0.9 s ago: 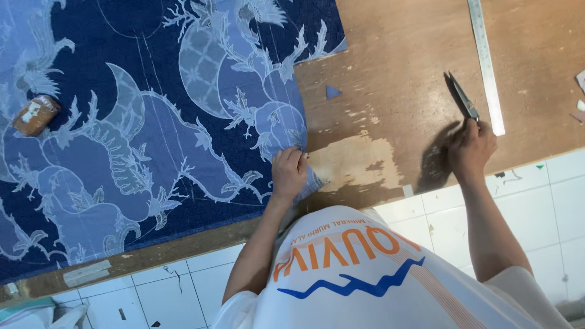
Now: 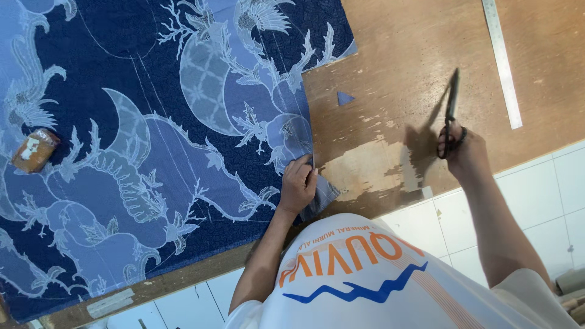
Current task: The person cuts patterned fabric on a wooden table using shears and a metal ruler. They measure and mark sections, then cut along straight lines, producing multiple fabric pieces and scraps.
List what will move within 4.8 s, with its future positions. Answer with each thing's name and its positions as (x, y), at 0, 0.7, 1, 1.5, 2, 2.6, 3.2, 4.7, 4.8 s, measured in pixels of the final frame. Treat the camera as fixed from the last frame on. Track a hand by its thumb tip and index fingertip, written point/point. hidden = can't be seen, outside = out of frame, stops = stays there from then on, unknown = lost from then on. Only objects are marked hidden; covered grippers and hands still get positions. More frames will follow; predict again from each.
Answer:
black tailor's shears: (451, 113) (313, 97) (311, 97) (299, 81) (298, 87) (294, 78) (292, 66) (259, 10) (259, 12)
left hand: (316, 171)/(311, 171) (314, 170)/(310, 167) (315, 168)/(310, 165) (314, 170)/(309, 165) (309, 111)/(299, 89) (308, 106)/(302, 74) (306, 104)/(303, 69) (306, 100)/(293, 70) (306, 99)/(293, 69)
right hand: (455, 123)/(447, 132) (312, 105)/(320, 117) (310, 106)/(318, 119) (297, 88)/(307, 103) (300, 97)/(303, 107) (296, 86)/(302, 100) (291, 73)/(295, 88) (253, 16)/(268, 38) (252, 16)/(267, 36)

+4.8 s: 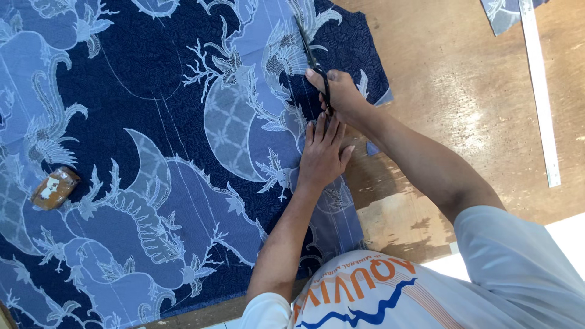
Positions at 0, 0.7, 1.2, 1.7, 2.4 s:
black tailor's shears: (314, 64) (305, 32) (331, 75) (458, 41) (466, 188)
navy patterned fabric offcut: (349, 51) (349, 51) (349, 51) outside (522, 38)
left hand: (351, 147)/(341, 117) (353, 144)/(345, 116) (353, 142)/(343, 114) (354, 142)/(343, 113) (356, 187)/(344, 165)
right hand: (308, 68)/(319, 86) (299, 36)/(310, 55) (332, 91)/(347, 100) (444, 56)/(453, 63) (460, 207)/(464, 210)

